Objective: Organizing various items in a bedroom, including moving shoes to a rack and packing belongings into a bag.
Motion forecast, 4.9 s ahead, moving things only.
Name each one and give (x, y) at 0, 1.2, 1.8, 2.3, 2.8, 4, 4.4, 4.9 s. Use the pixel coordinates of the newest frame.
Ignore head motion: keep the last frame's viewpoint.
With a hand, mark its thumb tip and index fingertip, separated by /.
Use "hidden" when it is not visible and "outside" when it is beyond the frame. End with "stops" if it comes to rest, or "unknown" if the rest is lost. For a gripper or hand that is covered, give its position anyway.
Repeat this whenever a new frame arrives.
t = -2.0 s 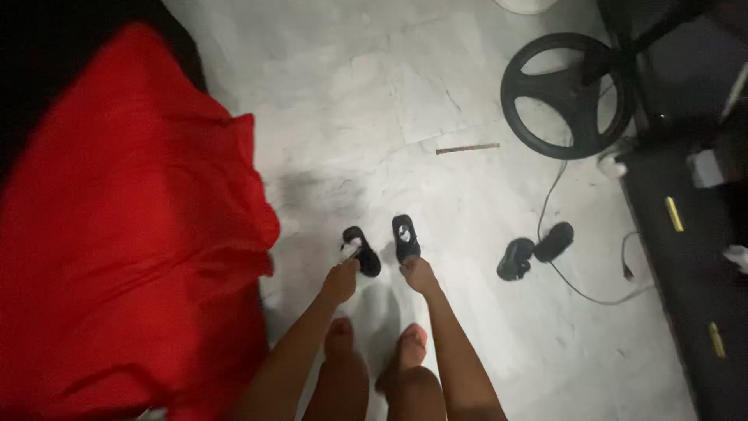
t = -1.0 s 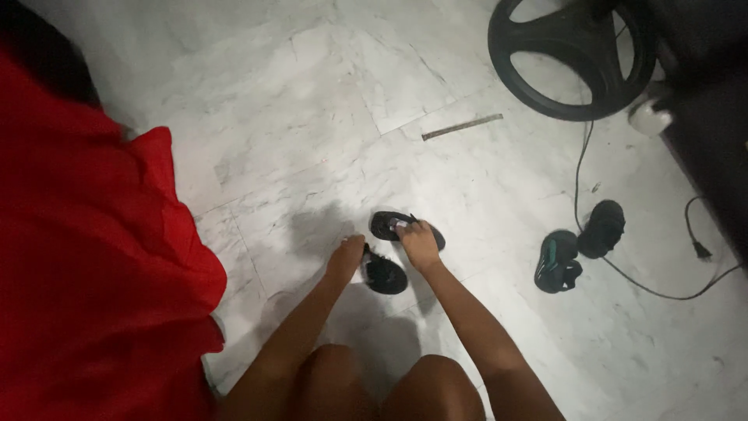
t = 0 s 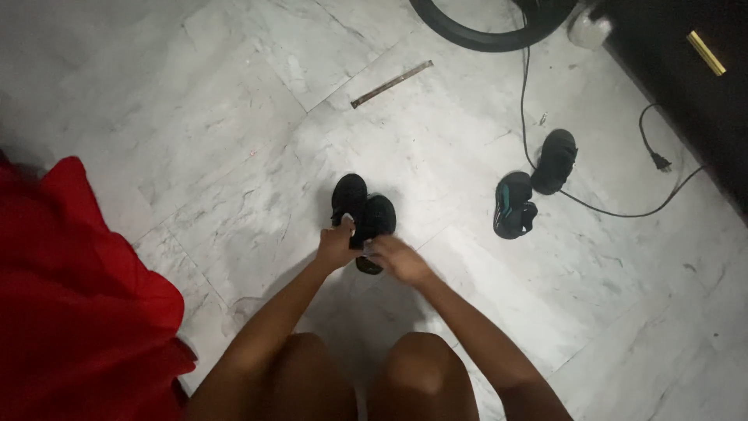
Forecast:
black sneaker with white lining: (348, 205) (360, 194) (363, 194) (349, 207) (328, 342) hidden hidden hidden
black sneaker: (375, 232) (389, 223) (393, 223) (393, 226) (405, 419) hidden hidden hidden
dark sandal with teal strap: (514, 205) (514, 205) (514, 205) (488, 199) hidden hidden hidden hidden
dark sandal: (554, 161) (566, 153) (523, 184) (511, 213) outside hidden hidden hidden
left hand: (365, 252)/(352, 228) (379, 237)/(371, 229) (389, 240)/(376, 221) (399, 264)/(390, 241) outside/(353, 383) unknown
right hand: (374, 258)/(371, 249) (538, 183)/(544, 170) (505, 222)/(505, 194) (478, 216)/(489, 214) outside unknown

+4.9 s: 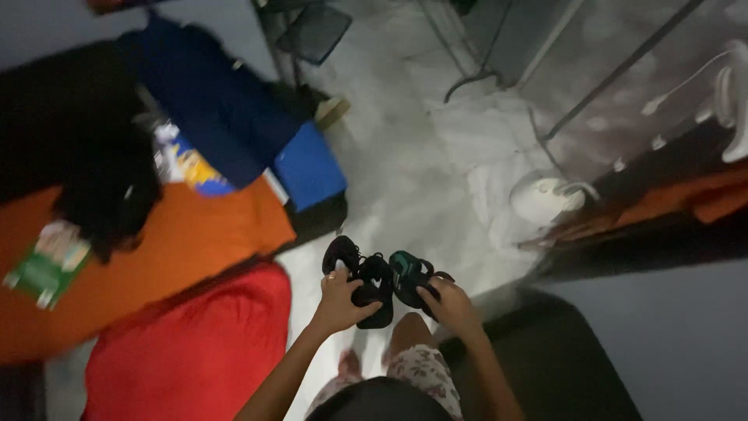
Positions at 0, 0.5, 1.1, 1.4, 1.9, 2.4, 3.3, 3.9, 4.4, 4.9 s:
black sneaker with white lining: (340, 260) (355, 98) outside outside outside outside (408, 7) (412, 9) (427, 2) (426, 6)
black sneaker: (374, 290) (383, 131) (372, 1) outside outside outside (406, 29) (407, 30) (428, 16) (433, 19)
dark sandal with teal strap: (409, 277) (421, 79) outside outside outside outside outside outside stops
dark sandal: (434, 288) (441, 80) outside outside outside outside (431, 15) stops
left hand: (379, 308)/(362, 287) (386, 136)/(369, 132) outside/(360, 2) outside outside outside (395, 30)/(399, 28) (395, 29)/(404, 27) (416, 22)/(423, 18) (409, 39)/(415, 34)
right hand: (420, 291)/(428, 292) (428, 112)/(435, 120) outside outside outside outside (421, 31)/(425, 32) (396, 11)/(409, 18) (418, 18)/(426, 13) (420, 25)/(426, 28)

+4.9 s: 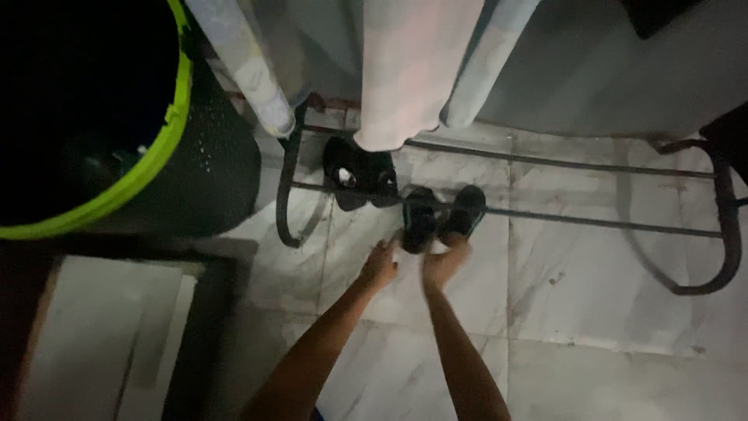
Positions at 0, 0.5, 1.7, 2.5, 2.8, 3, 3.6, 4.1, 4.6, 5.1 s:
dark sandal with teal strap: (418, 219) (418, 181) hidden hidden hidden hidden hidden hidden hidden hidden
dark sandal: (463, 215) (443, 183) hidden hidden hidden hidden hidden hidden hidden hidden
left hand: (404, 262)/(388, 234) (424, 193)/(411, 184) unknown
right hand: (414, 230)/(431, 224) (447, 210)/(460, 193) unknown

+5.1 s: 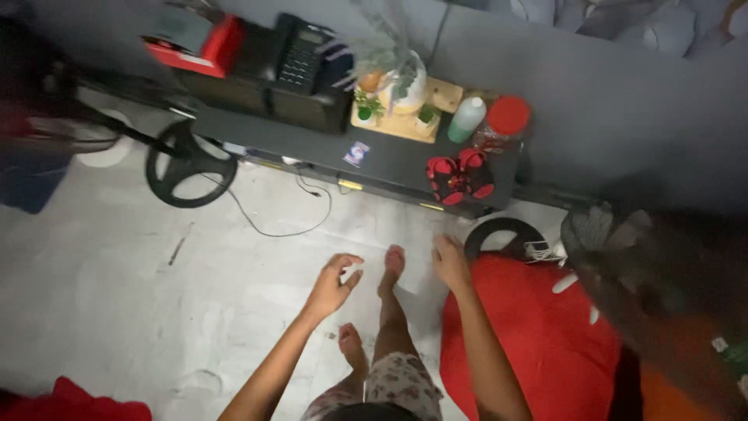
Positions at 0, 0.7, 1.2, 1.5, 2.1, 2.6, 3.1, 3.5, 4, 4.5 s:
pair of red and black sandals: (459, 177) (454, 180) (440, 181) (431, 207) (427, 393) outside outside outside outside outside
left hand: (361, 277)/(361, 265) (393, 191)/(393, 187) (402, 190)/(402, 184) (392, 211)/(389, 198) (414, 356)/(421, 344) outside outside outside outside outside
right hand: (435, 250)/(436, 241) (458, 181)/(459, 175) (428, 191)/(446, 183) (426, 212)/(428, 213) (412, 396)/(417, 395) outside outside outside outside outside

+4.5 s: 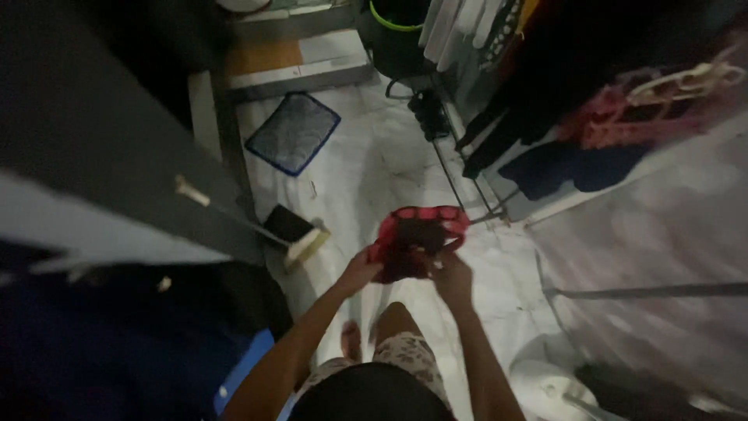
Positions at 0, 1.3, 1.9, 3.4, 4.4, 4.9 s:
pair of red and black sandals: (417, 242) (403, 49) (429, 84) (427, 20) hidden hidden
left hand: (384, 267)/(384, 246) (391, 51)/(389, 54) (402, 80)/(404, 79) (402, 39)/(404, 48) (417, 257)/(415, 266) outside
right hand: (425, 262)/(433, 264) (400, 70)/(409, 76) (422, 91)/(428, 100) (387, 39)/(392, 42) (345, 271)/(348, 276) outside

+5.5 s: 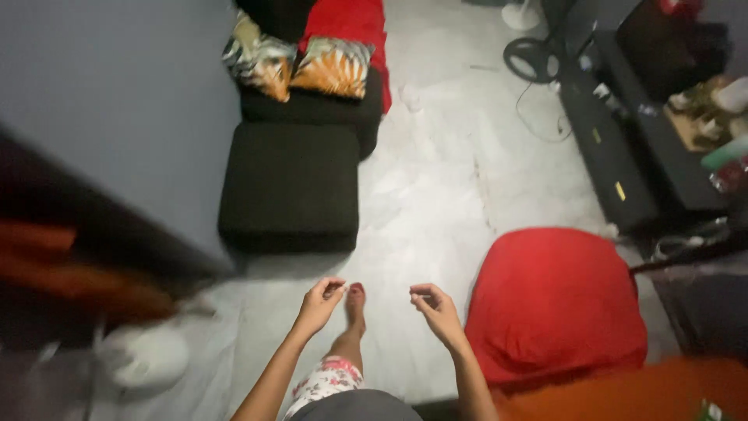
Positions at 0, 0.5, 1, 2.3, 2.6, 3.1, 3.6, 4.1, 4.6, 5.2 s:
left hand: (342, 291)/(342, 284) (420, 133)/(419, 132) (455, 49)/(453, 49) outside outside outside outside outside outside outside
right hand: (414, 298)/(412, 293) (471, 159)/(469, 158) (496, 43)/(492, 45) outside outside outside outside outside outside outside

